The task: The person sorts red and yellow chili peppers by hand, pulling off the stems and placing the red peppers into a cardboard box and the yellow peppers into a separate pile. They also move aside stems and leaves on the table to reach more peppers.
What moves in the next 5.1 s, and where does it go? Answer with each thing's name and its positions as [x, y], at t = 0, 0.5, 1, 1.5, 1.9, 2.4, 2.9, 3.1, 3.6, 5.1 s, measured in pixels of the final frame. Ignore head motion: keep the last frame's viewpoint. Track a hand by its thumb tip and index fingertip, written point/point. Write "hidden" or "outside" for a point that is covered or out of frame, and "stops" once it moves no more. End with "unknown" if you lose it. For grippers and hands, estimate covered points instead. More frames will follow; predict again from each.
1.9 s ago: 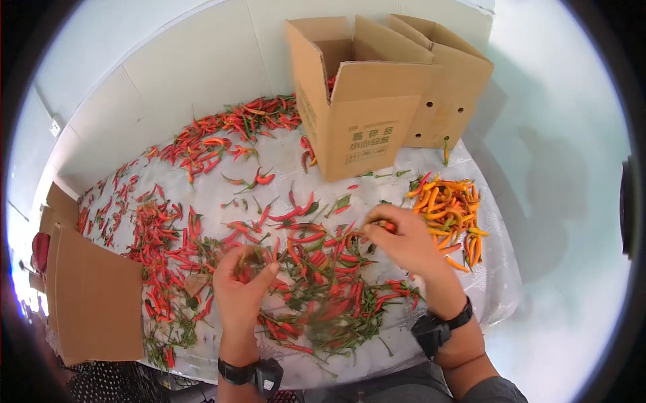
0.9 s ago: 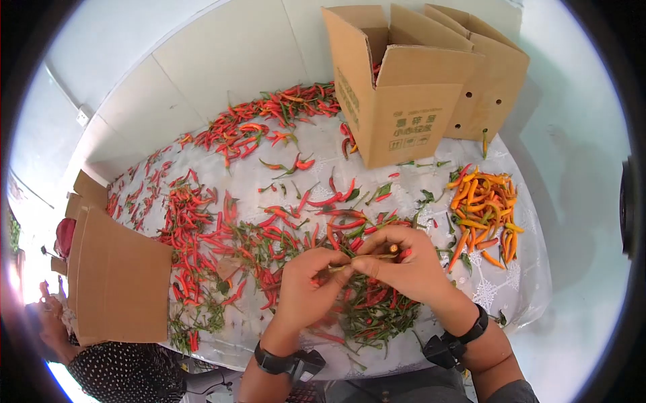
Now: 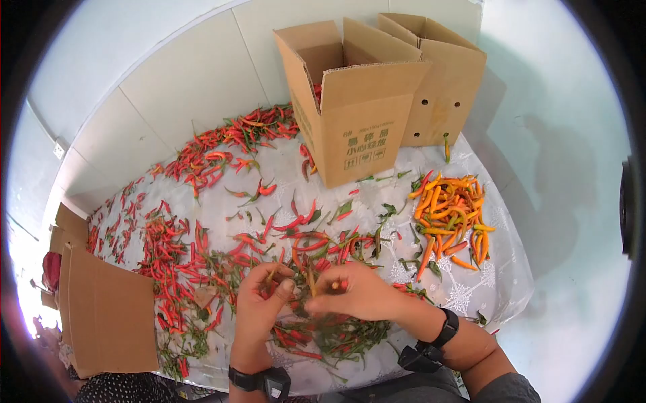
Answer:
bunch of red chili peppers: [339, 285] [382, 239] [372, 252] [352, 273] [343, 282] [346, 266] [510, 61] [481, 13] [378, 233] [355, 272]
handful of green chili stems: [268, 286] [276, 287] [284, 288] [291, 289] [298, 299] [280, 301] [226, 281] [214, 276] [233, 272] [291, 293]
thin yellow-brown chili pepper: [312, 282] [286, 293] [278, 297] hidden hidden hidden hidden hidden hidden hidden
left hand: [293, 282]/[289, 274] [276, 271]/[284, 277] [272, 265]/[284, 273] [314, 288]/[306, 284] [316, 297]/[310, 290] [309, 296]/[301, 292] [245, 268]/[237, 265] [223, 260]/[223, 267] [241, 260]/[250, 264] [314, 289]/[314, 287]
right hand: [307, 306]/[321, 299] [376, 244]/[375, 236] [341, 263]/[343, 250] [311, 285]/[317, 277] [310, 285]/[319, 277] [320, 266]/[321, 272] [474, 29]/[462, 42] [454, 2]/[457, 13] [351, 228]/[350, 224] [316, 281]/[318, 272]

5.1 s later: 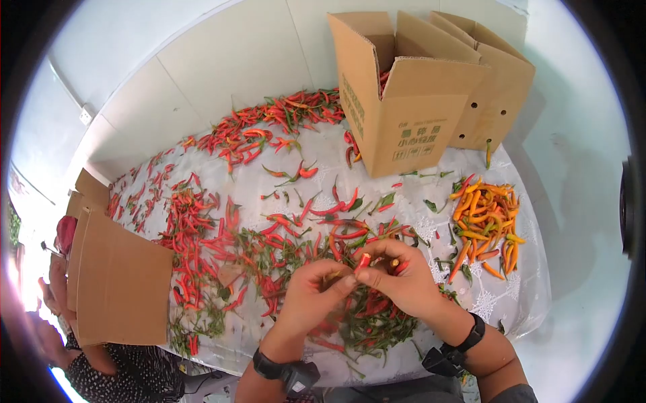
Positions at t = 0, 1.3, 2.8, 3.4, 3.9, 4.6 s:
bunch of red chili peppers: [399, 266] [382, 228] [390, 254] [395, 252] [364, 235] [390, 248]
handful of green chili stems: [328, 281] [311, 268] [313, 264] [271, 289] hidden hidden
left hand: [353, 279]/[352, 277] [334, 263]/[322, 258] [333, 260]/[326, 254] [258, 251]/[267, 273] [240, 388]/[237, 390] [255, 323]/[250, 319]
right hand: [359, 271]/[360, 261] [363, 224]/[365, 214] [362, 257]/[362, 264] [368, 248]/[368, 247] [340, 244]/[343, 233] [374, 248]/[369, 237]

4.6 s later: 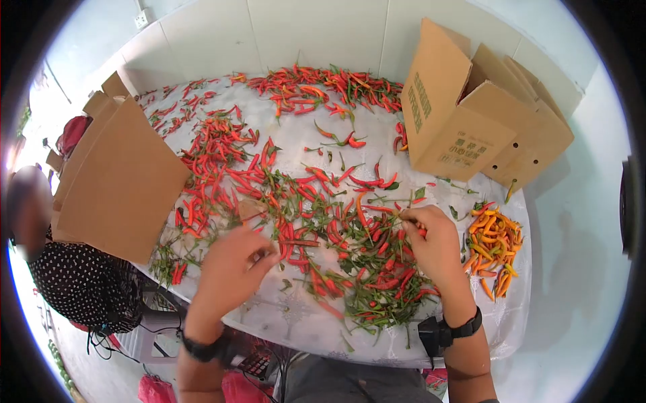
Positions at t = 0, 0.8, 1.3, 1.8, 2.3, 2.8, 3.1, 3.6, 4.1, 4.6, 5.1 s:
bunch of red chili peppers: [421, 231] [416, 253] [434, 248] [432, 238] [417, 264] [422, 265] [440, 232] [428, 232] [414, 233] [400, 235] [404, 235]
orange chili pepper: hidden hidden hidden [366, 200] [378, 216] [383, 224] [367, 197] [362, 196] [364, 203] [352, 195] [362, 202]
dark red chili pepper: hidden hidden hidden hidden hidden hidden hidden hidden [376, 207] [359, 199] hidden
left hand: [275, 262]/[270, 256] [383, 214]/[367, 217] [371, 225]/[355, 218] [372, 223]/[368, 217] [392, 239]/[387, 236] [390, 244]/[388, 242] [376, 205]/[376, 210] [368, 201]/[371, 209] [379, 212]/[377, 206] [360, 198]/[362, 198] [371, 205]/[373, 213]
right hand: [408, 226]/[407, 215] [399, 242]/[407, 229] [433, 217]/[427, 224] [406, 235]/[403, 235] [391, 251]/[401, 246] [394, 263]/[398, 254] [425, 221]/[427, 209] [407, 217]/[408, 210] [390, 231]/[389, 224] [392, 234]/[402, 229] [392, 233]/[407, 235]

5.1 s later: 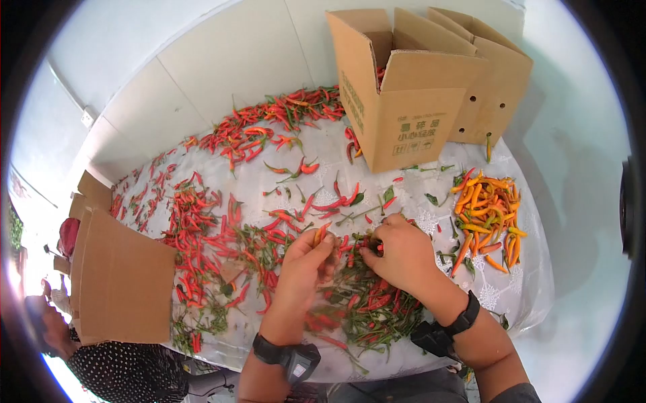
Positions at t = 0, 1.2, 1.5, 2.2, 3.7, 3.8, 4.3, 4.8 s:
bunch of red chili peppers: [380, 248] [405, 228] [492, 174] hidden hidden hidden hidden hidden
orange chili pepper: [319, 236] [304, 230] [302, 230] [297, 229] [342, 248] [344, 250] [349, 259] [344, 256]
dark red chili pepper: hidden [317, 226] hidden hidden [350, 252] [351, 253] [359, 251] [353, 246]
left hand: [329, 236]/[335, 241] [316, 233]/[317, 230] [304, 229]/[308, 236] [303, 231]/[313, 238] [360, 250]/[359, 248] [364, 254]/[363, 249] [366, 264]/[364, 252] [361, 259]/[362, 248]
right hand: [366, 251]/[383, 246] [412, 182]/[382, 196] [467, 146]/[453, 148] unknown

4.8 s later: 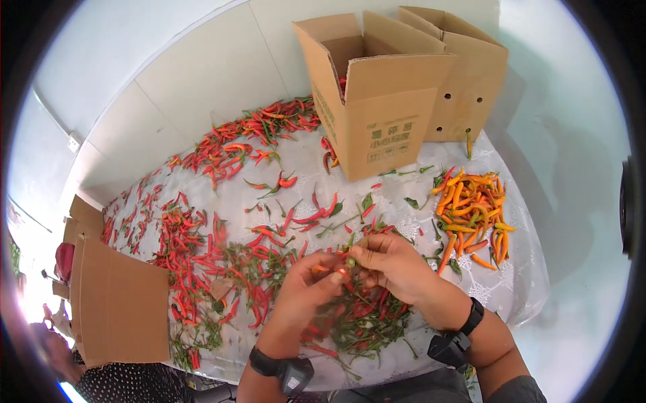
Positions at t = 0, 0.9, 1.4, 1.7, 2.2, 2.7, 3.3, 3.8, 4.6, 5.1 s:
orange chili pepper: [322, 269] hidden hidden [318, 266] [296, 260] [326, 269] [319, 277] [320, 275] [321, 272] [314, 275]
dark red chili pepper: [330, 258] [319, 250] [332, 261] [331, 265] [308, 251] [334, 264] [329, 268] [304, 256] [329, 263] [323, 264]
left hand: [338, 272]/[340, 260] [319, 257]/[324, 256] [339, 271]/[341, 262] [337, 273]/[338, 265] [319, 264]/[318, 253] [346, 276]/[344, 269] [337, 280]/[342, 276] [318, 264]/[322, 262] [345, 277]/[343, 271] [330, 276]/[337, 274]
right hand: [353, 248]/[351, 256] [386, 276]/[386, 262] [345, 267]/[347, 263] [348, 266]/[355, 266] [380, 295]/[377, 281] [359, 283]/[361, 273] [349, 281]/[354, 278] [360, 258]/[364, 247] [354, 284]/[357, 273] [346, 284]/[348, 278]

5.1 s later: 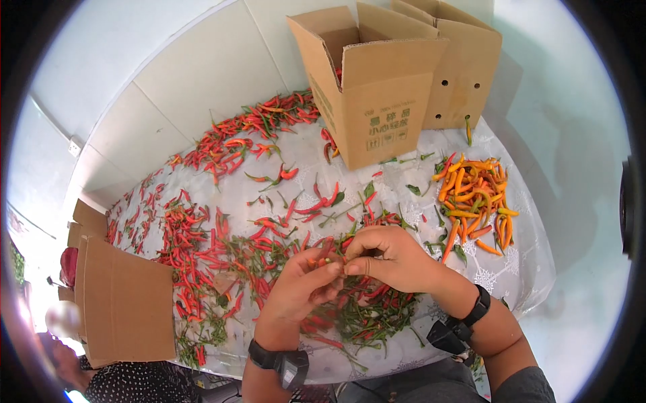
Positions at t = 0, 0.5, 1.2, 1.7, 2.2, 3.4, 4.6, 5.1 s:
dark red chili pepper: [325, 251] [296, 239] [316, 243] [320, 246] [325, 252] [301, 238] hidden [289, 236]
yellow-green chili pepper: hidden hidden hidden hidden hidden [344, 241] [303, 256] [304, 261]
left hand: [333, 263]/[339, 261] [307, 246]/[316, 241] [333, 253]/[334, 250] [336, 258]/[337, 255] [339, 265]/[340, 263] [322, 253]/[317, 242] [294, 249]/[302, 234] [303, 245]/[305, 238]
right hand: [349, 270]/[351, 264] [359, 238]/[365, 227] [350, 249]/[352, 244] [345, 258]/[352, 251] [348, 254]/[347, 265] [351, 251]/[351, 239] [365, 238]/[363, 228] [361, 254]/[353, 245]

